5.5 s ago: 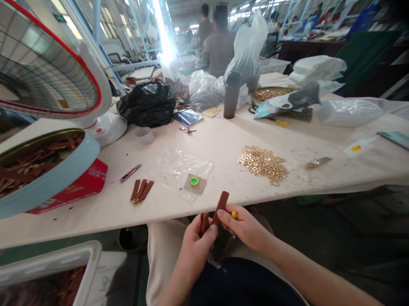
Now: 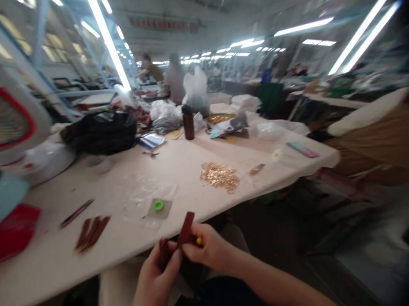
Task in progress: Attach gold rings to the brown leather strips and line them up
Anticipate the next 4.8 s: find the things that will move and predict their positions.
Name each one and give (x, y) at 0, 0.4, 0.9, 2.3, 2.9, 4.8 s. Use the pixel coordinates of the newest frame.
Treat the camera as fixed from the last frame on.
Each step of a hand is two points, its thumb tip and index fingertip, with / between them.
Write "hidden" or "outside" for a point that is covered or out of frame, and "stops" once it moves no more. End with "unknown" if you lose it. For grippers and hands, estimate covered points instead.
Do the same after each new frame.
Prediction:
yellow-handled awl: (199, 241) (192, 246) (182, 242) (177, 243) (176, 265) (234, 196)
brown leather strip: (186, 229) (179, 230) (169, 229) (53, 255) (54, 250) (54, 250)
brown leather strip: hidden hidden hidden hidden (144, 260) (163, 237)
bunch of brown leather strips: (164, 252) (158, 256) (152, 253) (31, 278) (131, 251) (172, 243)
left hand: (183, 253)/(178, 256) (173, 252)/(171, 256) (165, 248)/(162, 254) (44, 270)/(36, 279) (140, 246)/(151, 239) (187, 235)/(182, 235)
right hand: (180, 256)/(178, 253) (172, 253)/(176, 256) (163, 248)/(168, 252) (158, 247)/(166, 259) (158, 267)/(166, 278) (230, 196)/(229, 197)

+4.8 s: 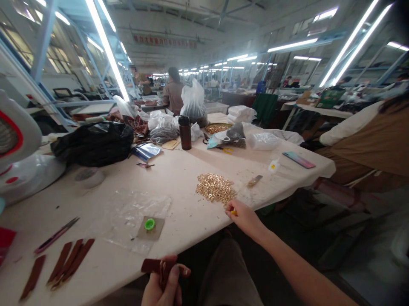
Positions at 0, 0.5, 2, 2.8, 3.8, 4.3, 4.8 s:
yellow-handled awl: (233, 212) (206, 281) (194, 295) (165, 299) (172, 286) (179, 279) (175, 276)
brown leather strip: (154, 266) (144, 285) (147, 285) (124, 300) (132, 283) (161, 281) (169, 257)
bunch of brown leather strips: (164, 274) (154, 292) (156, 297) outside (136, 302) (154, 305) (144, 303)
gold ring: hidden (185, 291) (176, 289) (151, 291) hidden hidden hidden
left hand: (181, 264)/(176, 261) (175, 283)/(172, 289) (168, 286)/(166, 299) (141, 292)/(145, 298) (148, 293)/(152, 294) (159, 303)/(166, 294) (157, 289)/(156, 299)
right hand: (229, 211)/(228, 212) (183, 299)/(192, 294) (175, 292)/outside (149, 296)/outside (147, 302)/(155, 305) (156, 294)/(164, 290) (154, 279)/(161, 282)

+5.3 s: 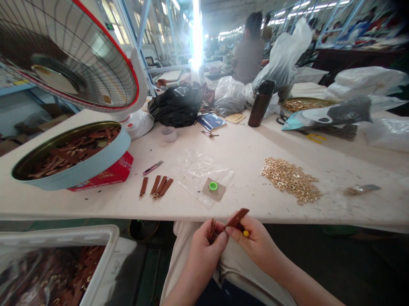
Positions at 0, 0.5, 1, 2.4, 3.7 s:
yellow-handled awl: (245, 233) (249, 210) (230, 177) (246, 196) (239, 225)
brown leather strip: (236, 219) (219, 201) (202, 184) (208, 190) (230, 214)
bunch of brown leather strips: (212, 231) (202, 216) (190, 201) (194, 211) (201, 231)
gold ring: hidden (213, 216) hidden (208, 206) (217, 228)
left hand: (229, 233)/(227, 234) (215, 217)/(210, 219) (202, 199)/(199, 204) (208, 207)/(207, 212) (219, 232)/(216, 234)
right hand: (227, 227)/(228, 231) (250, 192)/(240, 206) (226, 168)/(223, 180) (253, 179)/(241, 196) (220, 226)/(215, 231)

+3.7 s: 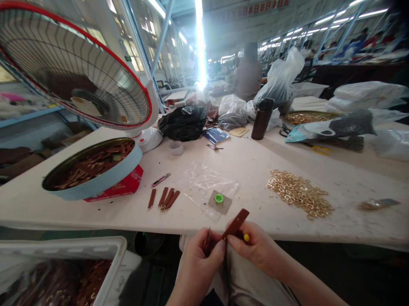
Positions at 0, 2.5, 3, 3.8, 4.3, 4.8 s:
yellow-handled awl: (246, 237) hidden hidden (238, 247) (244, 248) (251, 245)
brown leather strip: (235, 224) (149, 194) (150, 195) (153, 198) stops
bunch of brown leather strips: (208, 242) hidden hidden (198, 210) (212, 235) (221, 251)
gold ring: (224, 239) hidden hidden (150, 208) stops
brown leather strip: hidden hidden hidden (210, 213) (222, 227) (232, 220)
left hand: (226, 244)/(224, 246) (157, 194)/(156, 199) (167, 197)/(163, 199) (214, 213)/(210, 214) (227, 237)/(218, 244) (234, 251)/(234, 239)

